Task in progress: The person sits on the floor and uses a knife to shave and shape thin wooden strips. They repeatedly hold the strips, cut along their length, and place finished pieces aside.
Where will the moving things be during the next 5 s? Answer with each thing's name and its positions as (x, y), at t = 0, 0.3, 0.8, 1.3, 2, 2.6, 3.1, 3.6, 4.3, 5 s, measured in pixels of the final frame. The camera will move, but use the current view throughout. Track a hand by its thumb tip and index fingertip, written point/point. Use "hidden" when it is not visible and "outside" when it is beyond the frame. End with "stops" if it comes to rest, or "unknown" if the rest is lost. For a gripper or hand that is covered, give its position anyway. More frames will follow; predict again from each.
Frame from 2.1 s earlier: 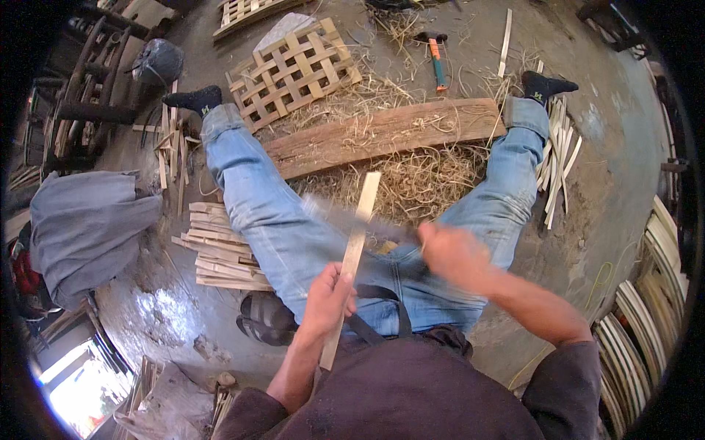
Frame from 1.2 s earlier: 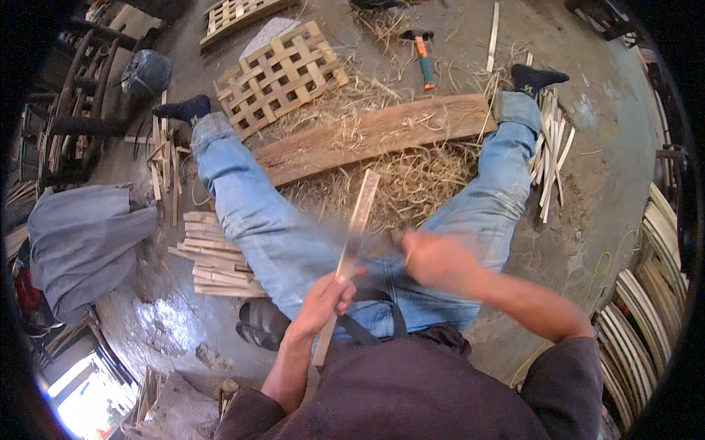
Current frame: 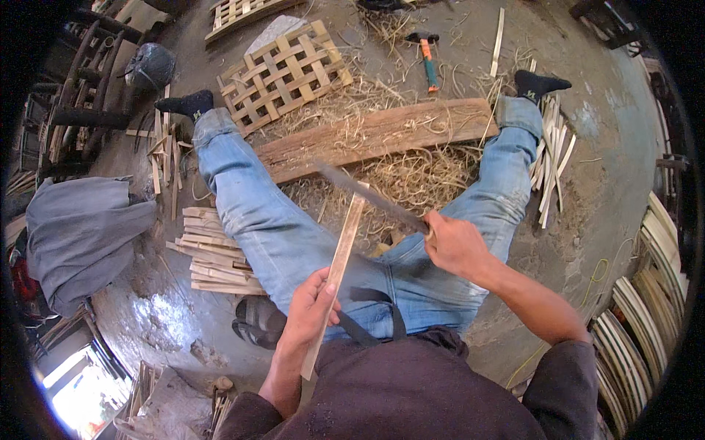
large knife with wooden handle: (394, 210) (401, 195) (418, 128) (436, 143) (386, 203) (389, 209) (461, 171) (597, 150) (457, 155) (451, 149)
thin bamboo strip: (337, 273) (356, 251) (371, 202) (373, 231) (346, 235) (348, 243) (411, 249) (555, 179) hidden hidden
left hand: (335, 283)/(338, 270) (353, 262)/(352, 243) (330, 267)/(342, 273) (321, 299)/(326, 308) (336, 269)/(346, 259) (337, 273)/(356, 275) (387, 274)/(398, 286) (350, 200)/(359, 197) (258, 200)/(259, 194) (236, 229)/(228, 231)
right hand: (429, 240)/(435, 227) (383, 229)/(391, 215) (393, 165)/(410, 159) (412, 169)/(418, 163) (434, 202)/(435, 197) (427, 215)/(432, 204) (436, 202)/(440, 198) (586, 148)/(603, 161) (442, 171)/(444, 178) (442, 166)/(444, 168)

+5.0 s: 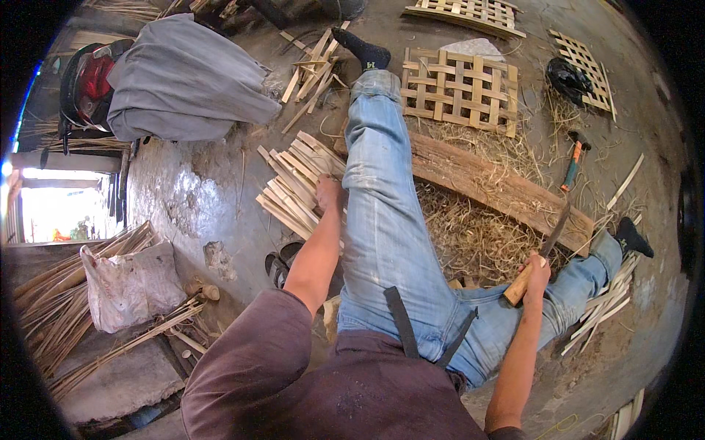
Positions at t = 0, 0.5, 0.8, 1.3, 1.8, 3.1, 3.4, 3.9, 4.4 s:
large knife with wooden handle: (548, 244) (547, 247) (539, 242) (532, 241) (536, 239) (539, 247) (553, 229) (491, 207) (483, 236)
bamboo strip with a node: hidden hidden hidden hidden hidden (494, 161) (501, 241) (454, 193) (459, 168)
left hand: (335, 180)/(325, 177) (337, 177)/(319, 180) (330, 162)/(321, 160) (334, 157)/(324, 160) (329, 154)/(319, 160) (485, 183)/(489, 186) (480, 250)/(478, 256) (391, 185)/(413, 185) (444, 148)/(450, 157)
right hand: (533, 253)/(532, 255) (535, 253)/(533, 256) (526, 256)/(524, 262) (516, 248)/(518, 251) (515, 245)/(516, 248) (515, 247)/(515, 252) (517, 235)/(512, 235) (481, 200)/(466, 207) (471, 235)/(476, 239)

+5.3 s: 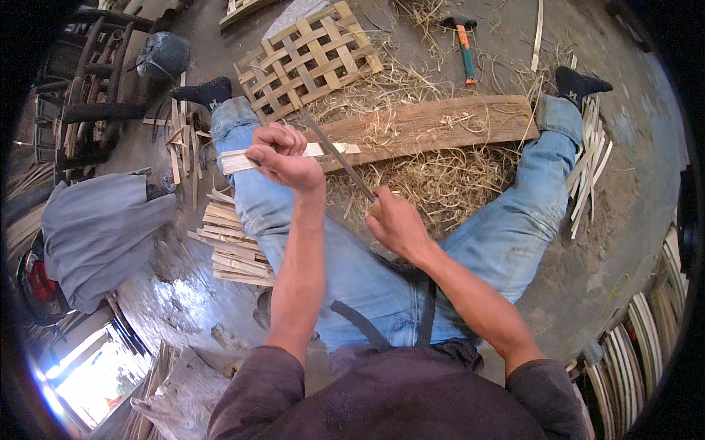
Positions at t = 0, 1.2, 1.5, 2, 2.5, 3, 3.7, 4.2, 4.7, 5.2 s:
large knife with wooden handle: (359, 181) (370, 171) (381, 166) (407, 115) (451, 123) (386, 198) (371, 186) (394, 187) (414, 179) (430, 144)
bamboo strip with a node: (289, 155) (293, 147) (347, 210) (370, 163) (276, 143) (334, 149) (351, 146) (359, 143) (361, 147) (343, 154)
left hand: (246, 153)/(283, 144) (264, 144)/(293, 136) (350, 246)/(354, 220) (332, 217)/(322, 198) (130, 99)/(199, 55) (268, 133)/(273, 121) (306, 133)/(312, 122) (333, 128)/(329, 118) (332, 129)/(327, 120) (258, 134)/(267, 124)
right hand: (371, 215)/(381, 202) (370, 198)/(383, 184) (364, 182)/(367, 185) (370, 159)/(379, 141) (410, 155)/(426, 146) (382, 235)/(394, 209) (377, 235)/(393, 209) (390, 224)/(408, 204) (399, 207)/(414, 190) (381, 186)/(399, 167)

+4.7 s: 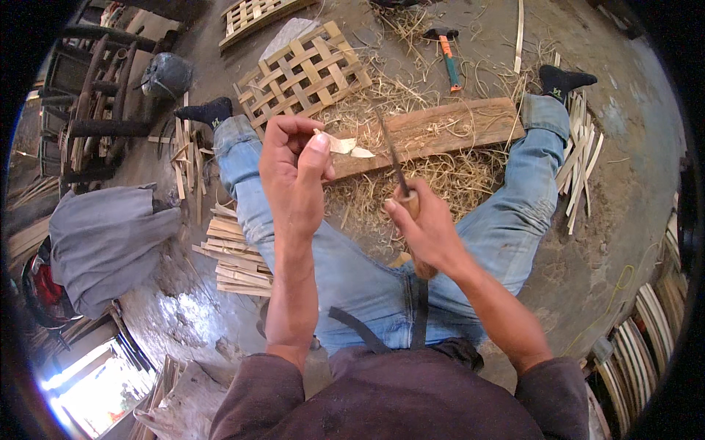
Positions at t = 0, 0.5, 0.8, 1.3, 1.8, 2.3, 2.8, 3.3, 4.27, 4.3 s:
large knife with wooden handle: (401, 178) (413, 143) (380, 151) (372, 172) (411, 173) (388, 193) (375, 193) (329, 171) (353, 171) (357, 171)
bamboo strip with a node: (344, 145) (330, 155) (365, 149) (329, 202) (279, 161) (313, 127) (256, 153) (282, 146) (297, 136) (298, 133)
left hand: (316, 131)/(313, 124) (253, 136)/(261, 128) (295, 108)/(294, 79) (318, 272)/(322, 236) (256, 152)/(280, 152) (307, 109)/(314, 116) (257, 131)/(275, 135) (224, 149)/(256, 149) (254, 122)/(279, 133) (253, 117)/(280, 128)
right hand: (387, 204)/(402, 188) (370, 185)/(386, 167) (347, 186)/(359, 174) (356, 180)/(357, 189) (402, 203)/(413, 186) (377, 202)/(386, 181) (361, 214)/(377, 189) (346, 203)/(357, 188) (360, 197)/(373, 186) (361, 197)/(374, 187)

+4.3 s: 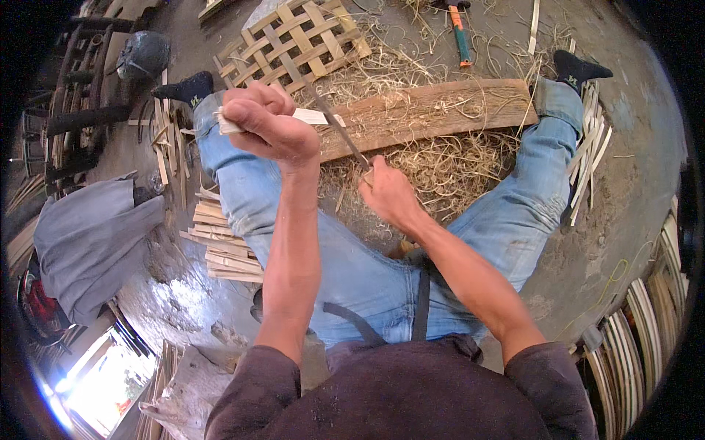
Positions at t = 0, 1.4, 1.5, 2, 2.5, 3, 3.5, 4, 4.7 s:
large knife with wooden handle: (354, 148) (336, 133) (344, 121) (353, 133) (359, 138) (373, 144) (370, 139) (404, 132) (409, 109)
bamboo strip with a node: (286, 117) (274, 106) (281, 102) (306, 104) (303, 116) (296, 118) (296, 119) (348, 205) (343, 201)
left hand: (226, 103)/(262, 110) (217, 89)/(252, 98) (220, 86)/(257, 95) (267, 88)/(293, 96) (289, 110)/(310, 110) (275, 110)/(298, 111) (278, 108)/(300, 110) (337, 270)/(339, 229) (305, 158)/(347, 129)
right hand: (359, 178)/(373, 166) (345, 164)/(361, 153) (346, 159)/(361, 146) (360, 166)/(376, 154) (366, 166)/(380, 156) (369, 166)/(383, 155) (371, 166)/(385, 156) (371, 145)/(372, 142) (338, 209)/(351, 155)

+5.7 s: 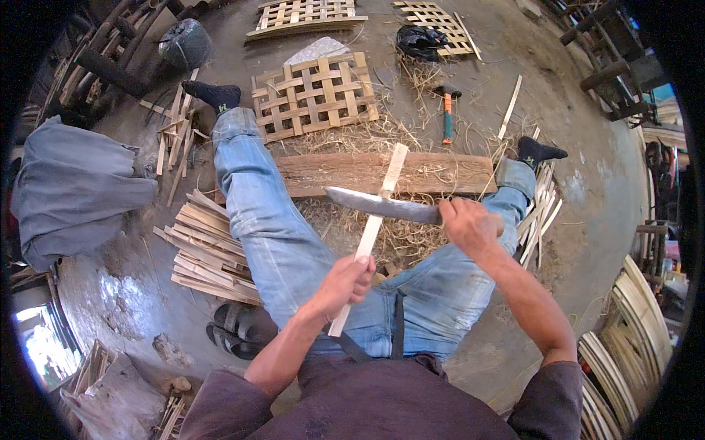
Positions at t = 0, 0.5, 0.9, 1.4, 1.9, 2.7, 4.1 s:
large knife with wooden handle: (413, 211) (431, 194) (441, 184) (427, 212) (436, 194) (425, 224) (422, 252)
bamboo strip with a node: (370, 233) (376, 246) (401, 246) (384, 248) (394, 240) (396, 236) (411, 231)
left hand: (367, 258)/(370, 269) (378, 259)/(389, 264) (396, 279)/(411, 280) (380, 273)/(378, 289) (395, 267)/(390, 282) (393, 275)/(386, 291) (407, 279)/(400, 295)
right hand: (439, 231)/(440, 227) (457, 216)/(460, 206) (412, 217)/(421, 210) (449, 236)/(451, 229) (464, 222)/(467, 221) (464, 227)/(465, 225) (478, 212)/(479, 209)

